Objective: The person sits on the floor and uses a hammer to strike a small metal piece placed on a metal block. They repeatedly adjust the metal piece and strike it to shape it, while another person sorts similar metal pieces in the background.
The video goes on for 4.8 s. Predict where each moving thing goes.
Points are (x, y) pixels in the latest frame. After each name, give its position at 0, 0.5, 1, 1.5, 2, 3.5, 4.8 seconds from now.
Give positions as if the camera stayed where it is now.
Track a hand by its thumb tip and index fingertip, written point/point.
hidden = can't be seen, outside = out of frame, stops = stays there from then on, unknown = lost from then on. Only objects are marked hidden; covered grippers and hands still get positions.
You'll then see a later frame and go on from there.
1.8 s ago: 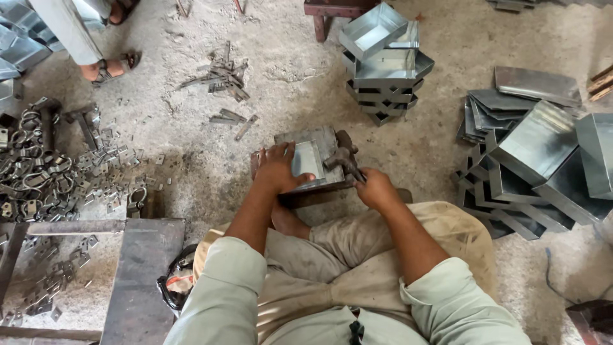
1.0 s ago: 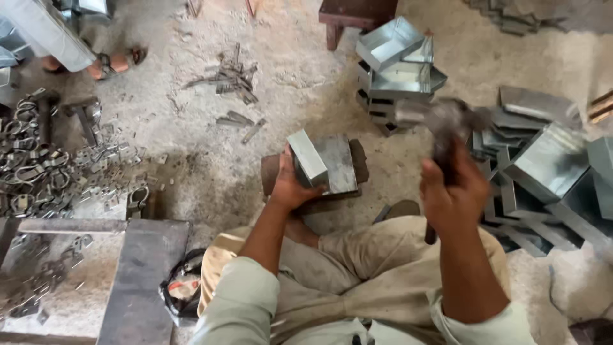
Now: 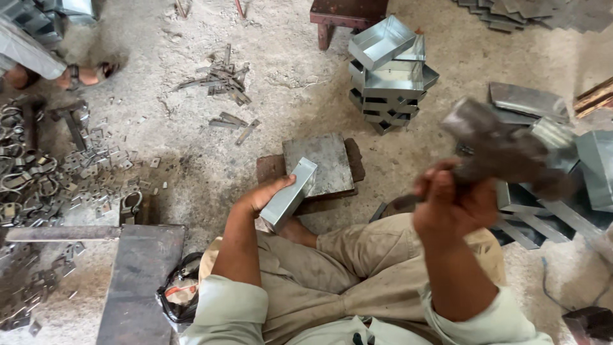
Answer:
ball-peen hammer: (474, 165) (358, 171) (358, 168) (366, 173) (368, 166) (360, 161) (353, 175)
small galvanized metal box: (289, 195) (294, 198) (288, 179) (300, 199) (295, 175) (293, 172) (302, 179)
left hand: (291, 177)/(292, 183) (302, 191)/(282, 175) (305, 173)/(272, 157) (286, 187)/(285, 179) (298, 167)/(303, 159) (296, 169)/(300, 159) (292, 163)/(292, 150)
right hand: (434, 175)/(439, 171) (357, 181)/(360, 164) (357, 182)/(359, 174) (363, 183)/(365, 174) (366, 175)/(373, 153) (360, 169)/(368, 146) (354, 189)/(355, 168)

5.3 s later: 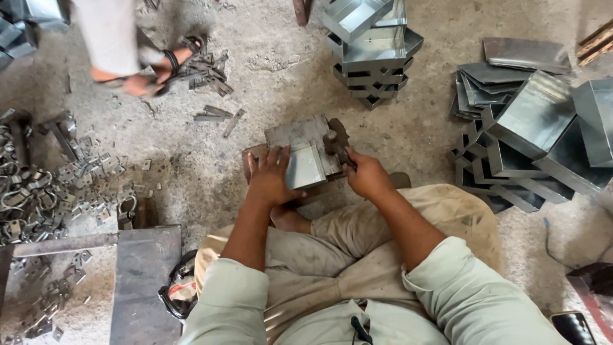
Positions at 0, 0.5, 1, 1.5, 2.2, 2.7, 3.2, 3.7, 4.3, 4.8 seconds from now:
ball-peen hammer: (345, 156) (415, 124) (351, 164) (358, 161) (333, 156) (353, 151) (333, 162) (343, 168) (343, 169) (346, 173)
small galvanized metal box: (297, 169) (296, 148) (298, 146) (299, 144) (284, 185) (292, 158) (295, 165) (283, 178) (175, 97) (175, 97)
small galvanized metal box: (596, 123) (596, 123) (596, 123) (596, 123) (596, 123) (596, 123) (596, 123) hidden hidden outside
left hand: (305, 196)/(287, 145) (313, 178)/(264, 131) (311, 177)/(263, 129) (307, 180)/(263, 130) (279, 170)/(285, 179) (299, 187)/(271, 147) (300, 191)/(278, 145) (283, 205)/(272, 154) (256, 151)/(233, 135) (270, 154)/(257, 147)
right hand: (346, 167)/(347, 147) (400, 149)/(403, 138) (349, 179)/(354, 155) (358, 173)/(361, 152) (335, 167)/(337, 147) (351, 161)/(360, 145) (334, 170)/(337, 154) (341, 178)/(347, 158) (342, 184)/(350, 157) (583, 114)/outside

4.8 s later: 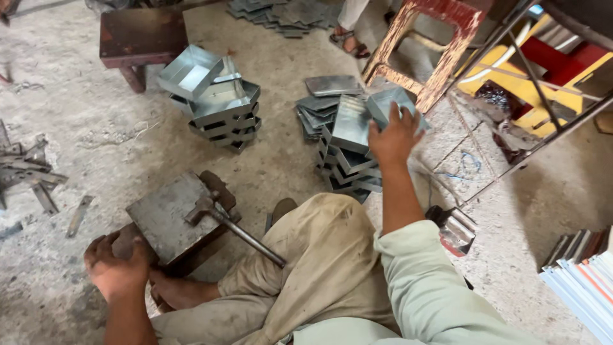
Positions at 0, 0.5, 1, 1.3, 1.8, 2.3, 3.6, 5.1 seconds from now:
ball-peen hammer: (230, 225) (230, 225) (227, 223) (225, 222) (244, 177) (214, 214) (219, 215) (257, 204)
small galvanized metal box: (395, 110) (392, 129) (195, 215) (131, 260) (138, 258) (138, 254) (126, 262) (166, 254)
left hand: (136, 239)/(116, 239) (144, 241)/(131, 238) (174, 231)/(186, 227) (119, 272)/(112, 260) (151, 250)/(149, 235) (148, 247)/(149, 235) (143, 247)/(145, 234) (148, 243)/(150, 238)
right hand: (372, 126)/(393, 106) (375, 142)/(384, 120) (227, 249)/(193, 235) (227, 245)/(222, 215) (245, 203)/(252, 174) (216, 229)/(208, 205) (218, 230)/(214, 209) (246, 220)/(249, 212)

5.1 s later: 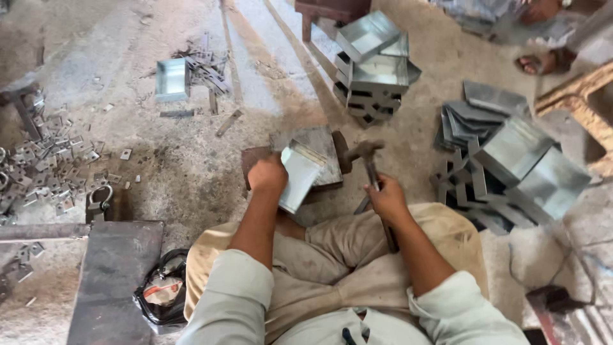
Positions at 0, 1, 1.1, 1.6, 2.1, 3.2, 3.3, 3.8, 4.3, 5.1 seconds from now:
ball-peen hammer: (373, 174) (422, 140) (364, 147) (343, 164) (359, 175) (367, 153) (374, 145) (348, 155) (354, 157) (320, 135)
small galvanized metal box: (297, 176) (278, 184) (278, 183) (283, 185) (269, 169) (284, 162) (284, 165) (284, 164) (285, 164) (316, 160)
left hand: (278, 162)/(279, 159) (281, 167)/(281, 179) (281, 167)/(281, 178) (294, 175)/(273, 154) (294, 160)/(259, 145) (288, 159)/(291, 146) (291, 163)/(292, 149) (290, 166)/(293, 150) (290, 164)/(293, 150) (299, 162)/(292, 151)
right hand: (363, 183)/(367, 178) (397, 156)/(406, 133) (359, 162)/(368, 146) (345, 178)/(347, 159) (352, 178)/(352, 180) (366, 165)/(375, 144) (375, 163)/(385, 136) (357, 171)/(356, 147) (356, 176)/(360, 154) (326, 153)/(324, 129)

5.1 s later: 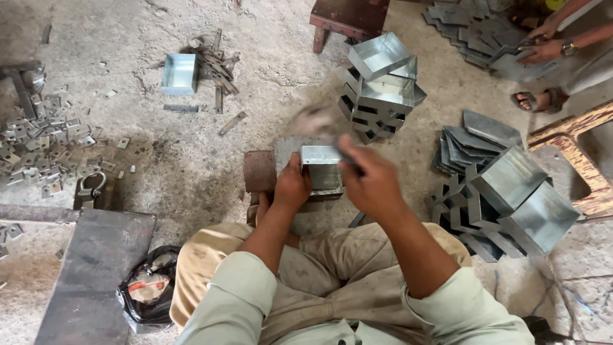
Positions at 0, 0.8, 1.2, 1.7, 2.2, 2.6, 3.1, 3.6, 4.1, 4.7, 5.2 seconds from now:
ball-peen hammer: (337, 146) (360, 174) (354, 180) (378, 168) (416, 173) (421, 166) (354, 188) (348, 193) (348, 201) stops
small galvanized metal box: (322, 169) (277, 171) (277, 179) (292, 158) (294, 150) (301, 150) (291, 150) (281, 176) (184, 24) stops
small galvanized metal box: (509, 181) (509, 181) (509, 181) (509, 181) (509, 181) (509, 181) (509, 181) (509, 181) (509, 181) (510, 184) (495, 187)
left hand: (304, 169)/(299, 157) (296, 165)/(304, 157) (308, 176)/(294, 148) (318, 192)/(286, 131) (320, 179)/(278, 127) (321, 180)/(281, 127) (310, 181)/(276, 132) (295, 202)/(288, 168) (278, 139)/(262, 118) (278, 182)/(271, 171) (281, 178)/(272, 169)
right hand: (341, 163)/(342, 140) (359, 185)/(366, 166) (352, 194)/(355, 175) (372, 183)/(381, 162) (399, 191)/(409, 179) (399, 189)/(421, 173) (353, 203)/(358, 188) (343, 208)/(350, 188) (351, 206)/(360, 184) (466, 204)/(483, 194) (474, 191)/(477, 181)

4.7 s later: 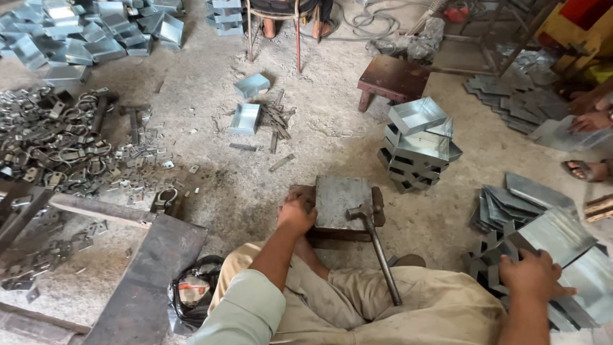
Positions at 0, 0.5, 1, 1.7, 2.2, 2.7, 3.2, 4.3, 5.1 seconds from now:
ball-peen hammer: (374, 240) (374, 240) (406, 227) (478, 196) (388, 197) (442, 190) (352, 178) (389, 202) (387, 214)
small galvanized metal box: (554, 240) (533, 239) (329, 210) (317, 201) (317, 199) (352, 203) (350, 201) (324, 198) (329, 198)
left hand: (315, 211)/(310, 201) (318, 208)/(311, 200) (317, 212)/(314, 208) (327, 196)/(329, 194) (326, 195)/(330, 190) (331, 201)/(329, 188) (336, 200)/(331, 189) (331, 195)/(338, 190) (344, 198)/(325, 177)
right hand: (505, 256)/(525, 248) (510, 241)/(514, 231) (365, 231)/(361, 215) (451, 211)/(480, 191) (387, 210)/(394, 187) (431, 203)/(452, 185) (360, 192)/(357, 170) (389, 212)/(396, 197) (383, 222)/(389, 208)

